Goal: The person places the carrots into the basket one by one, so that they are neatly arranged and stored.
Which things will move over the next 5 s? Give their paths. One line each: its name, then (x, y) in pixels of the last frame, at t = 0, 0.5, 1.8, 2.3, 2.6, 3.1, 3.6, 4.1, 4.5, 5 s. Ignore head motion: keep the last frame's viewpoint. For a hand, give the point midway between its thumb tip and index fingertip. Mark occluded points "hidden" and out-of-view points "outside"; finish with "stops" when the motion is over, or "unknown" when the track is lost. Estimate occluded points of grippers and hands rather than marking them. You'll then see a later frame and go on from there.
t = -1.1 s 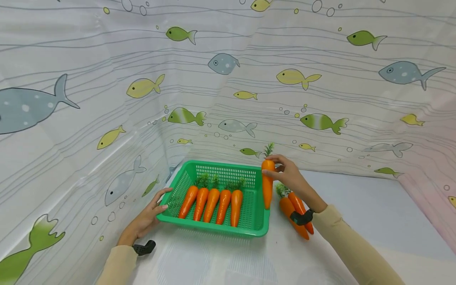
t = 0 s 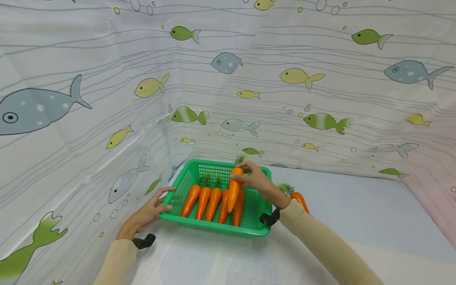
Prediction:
orange toy carrot: (234, 188) (222, 192) (197, 197) (192, 198) (190, 198) stops
right hand: (230, 173) (217, 176) (194, 183) (190, 186) (190, 187) (190, 186) (188, 189) (190, 185) (207, 168) (242, 164)

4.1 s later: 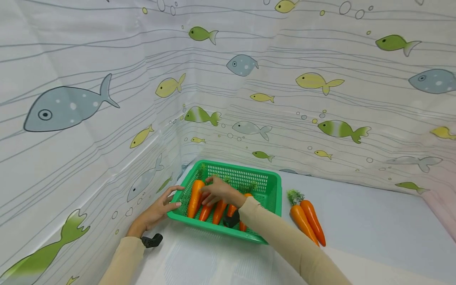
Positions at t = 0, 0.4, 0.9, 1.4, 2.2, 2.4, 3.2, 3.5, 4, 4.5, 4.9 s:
dark orange toy carrot: (313, 221) (313, 221) (313, 221) (313, 221) (313, 221) (313, 221) (316, 222) (317, 222) (318, 224) (322, 228) (325, 228)
right hand: (199, 185) (217, 170) (253, 168) (287, 177) (309, 196) (310, 201) (304, 205) (305, 205) (302, 209) (304, 213) (310, 212)

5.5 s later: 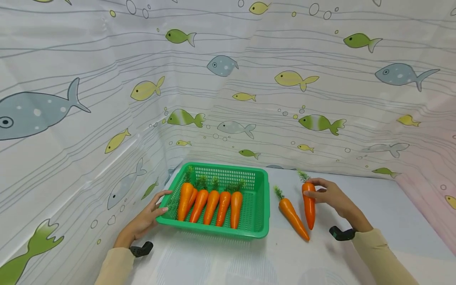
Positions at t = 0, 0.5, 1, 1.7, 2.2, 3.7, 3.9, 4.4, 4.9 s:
dark orange toy carrot: (309, 204) (303, 197) (295, 192) (277, 188) (259, 189) (220, 194) (215, 196) (205, 198) (198, 202)
right hand: (303, 189) (299, 182) (292, 178) (275, 172) (253, 174) (214, 179) (209, 181) (202, 184) (197, 188)

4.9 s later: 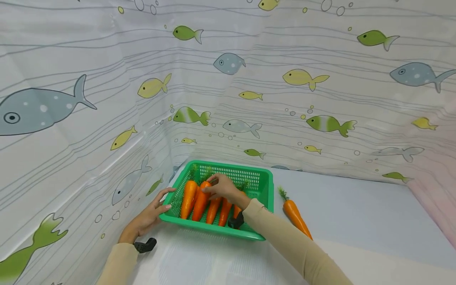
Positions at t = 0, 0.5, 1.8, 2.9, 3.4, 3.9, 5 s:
orange toy carrot: (297, 219) (297, 219) (297, 219) (298, 221) (296, 223) (296, 223) (289, 202)
right hand: (201, 187) (200, 189) (269, 177) (284, 208) (281, 208) (283, 207) (284, 184)

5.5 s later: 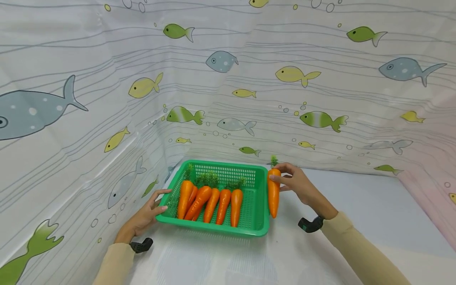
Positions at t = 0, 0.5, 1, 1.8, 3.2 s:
orange toy carrot: (274, 192) (260, 189) (252, 189) (234, 190) (205, 201)
right hand: (269, 174) (255, 172) (247, 172) (230, 174) (203, 187)

